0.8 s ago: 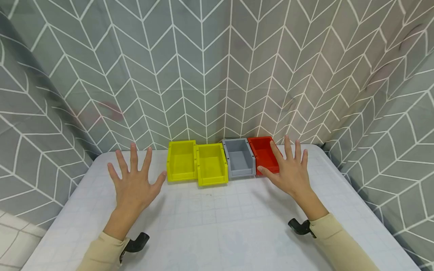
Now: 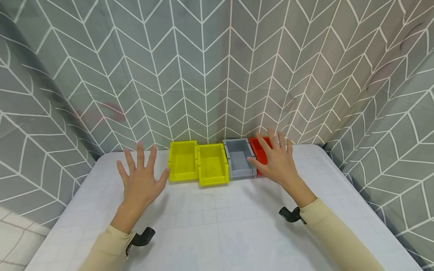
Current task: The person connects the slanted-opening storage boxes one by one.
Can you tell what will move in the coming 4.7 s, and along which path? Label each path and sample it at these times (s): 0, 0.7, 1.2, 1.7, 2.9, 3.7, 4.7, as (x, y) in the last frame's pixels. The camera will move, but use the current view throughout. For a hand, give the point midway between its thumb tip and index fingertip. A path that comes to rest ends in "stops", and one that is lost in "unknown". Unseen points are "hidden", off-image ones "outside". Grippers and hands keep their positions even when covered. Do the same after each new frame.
yellow storage box: (183, 161) (183, 161) (183, 161) (183, 164) (183, 198) (188, 211) (189, 214)
yellow storage box: (213, 165) (213, 165) (213, 165) (214, 169) (230, 186) (233, 199) (228, 202)
left hand: (157, 158) (159, 152) (166, 157) (169, 163) (166, 195) (172, 193) (172, 196)
right hand: (252, 146) (218, 136) (208, 143) (211, 150) (225, 160) (227, 171) (223, 175)

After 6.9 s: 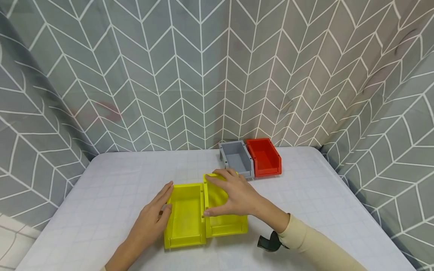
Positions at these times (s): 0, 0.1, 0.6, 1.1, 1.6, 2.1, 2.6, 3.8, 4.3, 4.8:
yellow storage box: (225, 205) (226, 206) (226, 206) (226, 206) (226, 208) (225, 209) (225, 210) (225, 212) stops

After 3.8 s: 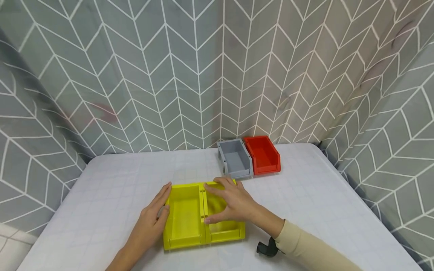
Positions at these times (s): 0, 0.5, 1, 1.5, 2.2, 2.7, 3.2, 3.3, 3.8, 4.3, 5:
yellow storage box: (184, 216) (184, 215) (183, 218) (166, 220) stops
yellow storage box: (224, 212) (223, 211) (222, 214) (206, 215) stops
left hand: (167, 196) (167, 196) (164, 199) (161, 199) (152, 198) stops
right hand: (202, 205) (201, 204) (199, 207) (208, 185) (233, 145) (234, 141) (234, 145) (234, 146) (235, 147) (236, 145) (239, 142)

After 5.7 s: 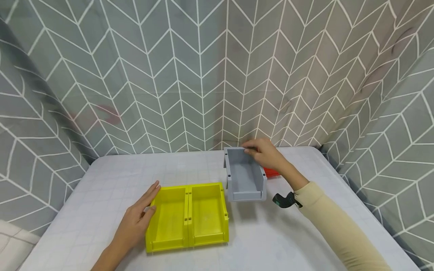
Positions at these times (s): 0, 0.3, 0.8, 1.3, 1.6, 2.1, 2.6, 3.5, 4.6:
gray storage box: (245, 175) (245, 180) (247, 189) (249, 195) (247, 199) (247, 200) stops
right hand: (243, 150) (242, 153) (244, 161) (244, 169) (243, 171) (242, 173) (243, 173) (242, 174) (230, 183)

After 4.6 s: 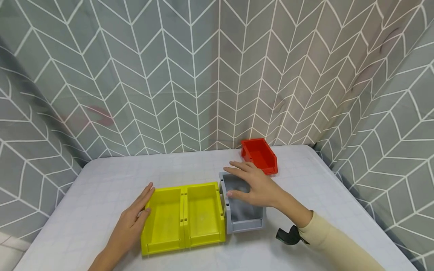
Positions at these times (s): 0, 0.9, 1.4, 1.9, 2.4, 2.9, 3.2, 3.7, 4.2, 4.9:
right hand: (225, 182) (222, 191) (221, 193) (220, 193) (220, 199) (219, 198) (219, 199) stops

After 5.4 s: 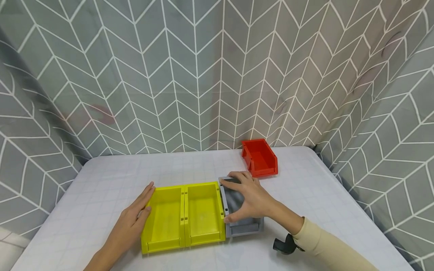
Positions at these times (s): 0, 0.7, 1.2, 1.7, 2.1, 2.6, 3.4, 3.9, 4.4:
right hand: (220, 201) (220, 202) (220, 203) (220, 203) (220, 203) (220, 204) (225, 191) (250, 150) (263, 144)

